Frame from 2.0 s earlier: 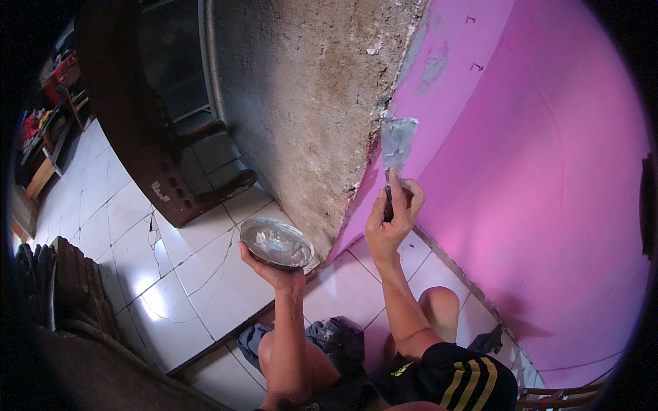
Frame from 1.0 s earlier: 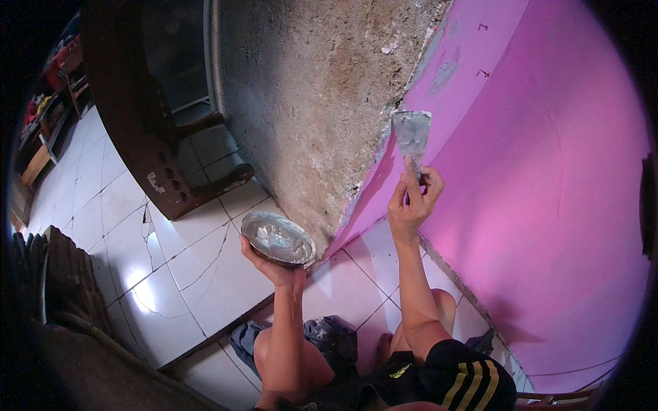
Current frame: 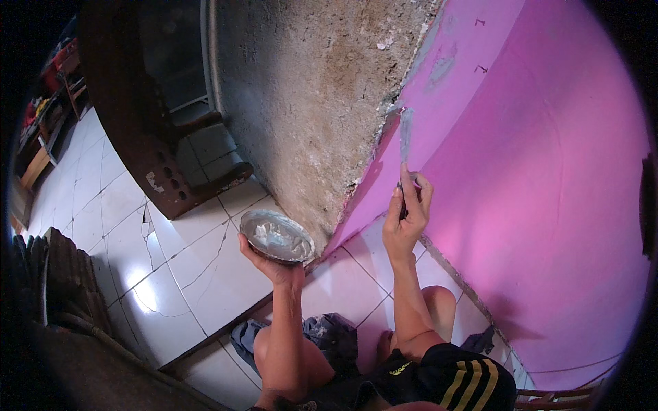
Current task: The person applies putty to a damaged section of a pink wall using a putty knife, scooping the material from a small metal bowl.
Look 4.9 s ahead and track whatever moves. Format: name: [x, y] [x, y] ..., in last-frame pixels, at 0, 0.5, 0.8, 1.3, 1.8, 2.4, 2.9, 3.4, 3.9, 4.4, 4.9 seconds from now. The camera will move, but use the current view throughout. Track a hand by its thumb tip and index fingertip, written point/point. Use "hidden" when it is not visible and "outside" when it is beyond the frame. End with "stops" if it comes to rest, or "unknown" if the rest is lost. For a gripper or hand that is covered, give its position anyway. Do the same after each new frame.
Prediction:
putty knife with black handle: [404, 162] [386, 159] [372, 180] [404, 160] [402, 161] [404, 170] [419, 157] [409, 166] [429, 156] [412, 156] [386, 187]
right hand: [398, 192]/[402, 168] [378, 183]/[384, 160] [365, 203]/[370, 180] [398, 191]/[400, 163] [393, 191]/[397, 162] [395, 197]/[400, 171] [419, 191]/[421, 159] [412, 204]/[409, 170] [433, 191]/[433, 156] [412, 195]/[411, 159] [384, 216]/[384, 189]

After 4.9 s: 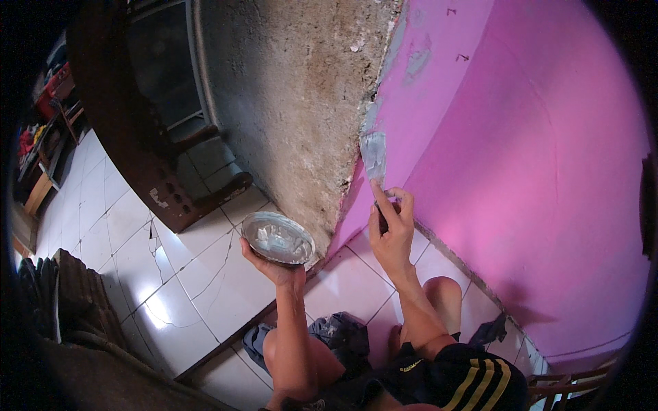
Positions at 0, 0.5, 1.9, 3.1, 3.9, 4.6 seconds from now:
putty knife with black handle: [377, 182] [393, 158] [412, 173] [408, 169] [329, 257] [358, 276]
left hand: [238, 242]/[260, 218] [240, 241]/[261, 217] [237, 243]/[257, 217] [243, 237]/[264, 211] [227, 246]/[256, 212] [222, 246]/[248, 212]
right hand: [378, 210]/[375, 184] [394, 190]/[391, 162] [421, 194]/[417, 170] [419, 197]/[410, 173] [343, 272]/[330, 260] [383, 288]/[362, 279]

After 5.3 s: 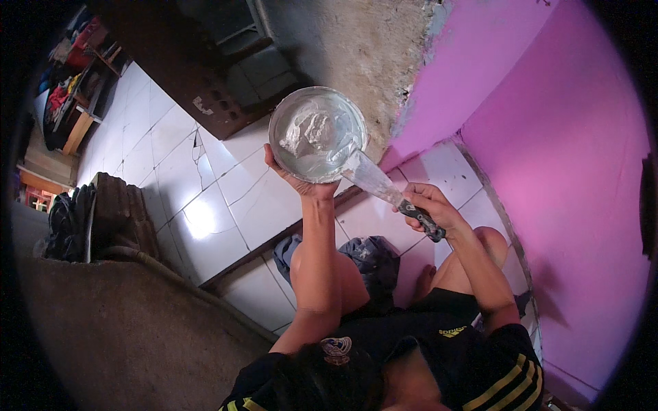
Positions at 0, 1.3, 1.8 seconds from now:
putty knife with black handle: [393, 196] [425, 128] [415, 134]
left hand: [263, 149]/[299, 116] [274, 135]/[307, 112] [280, 133]/[314, 111]
right hand: [406, 192]/[404, 201] [440, 133]/[421, 114] [425, 138]/[405, 122]

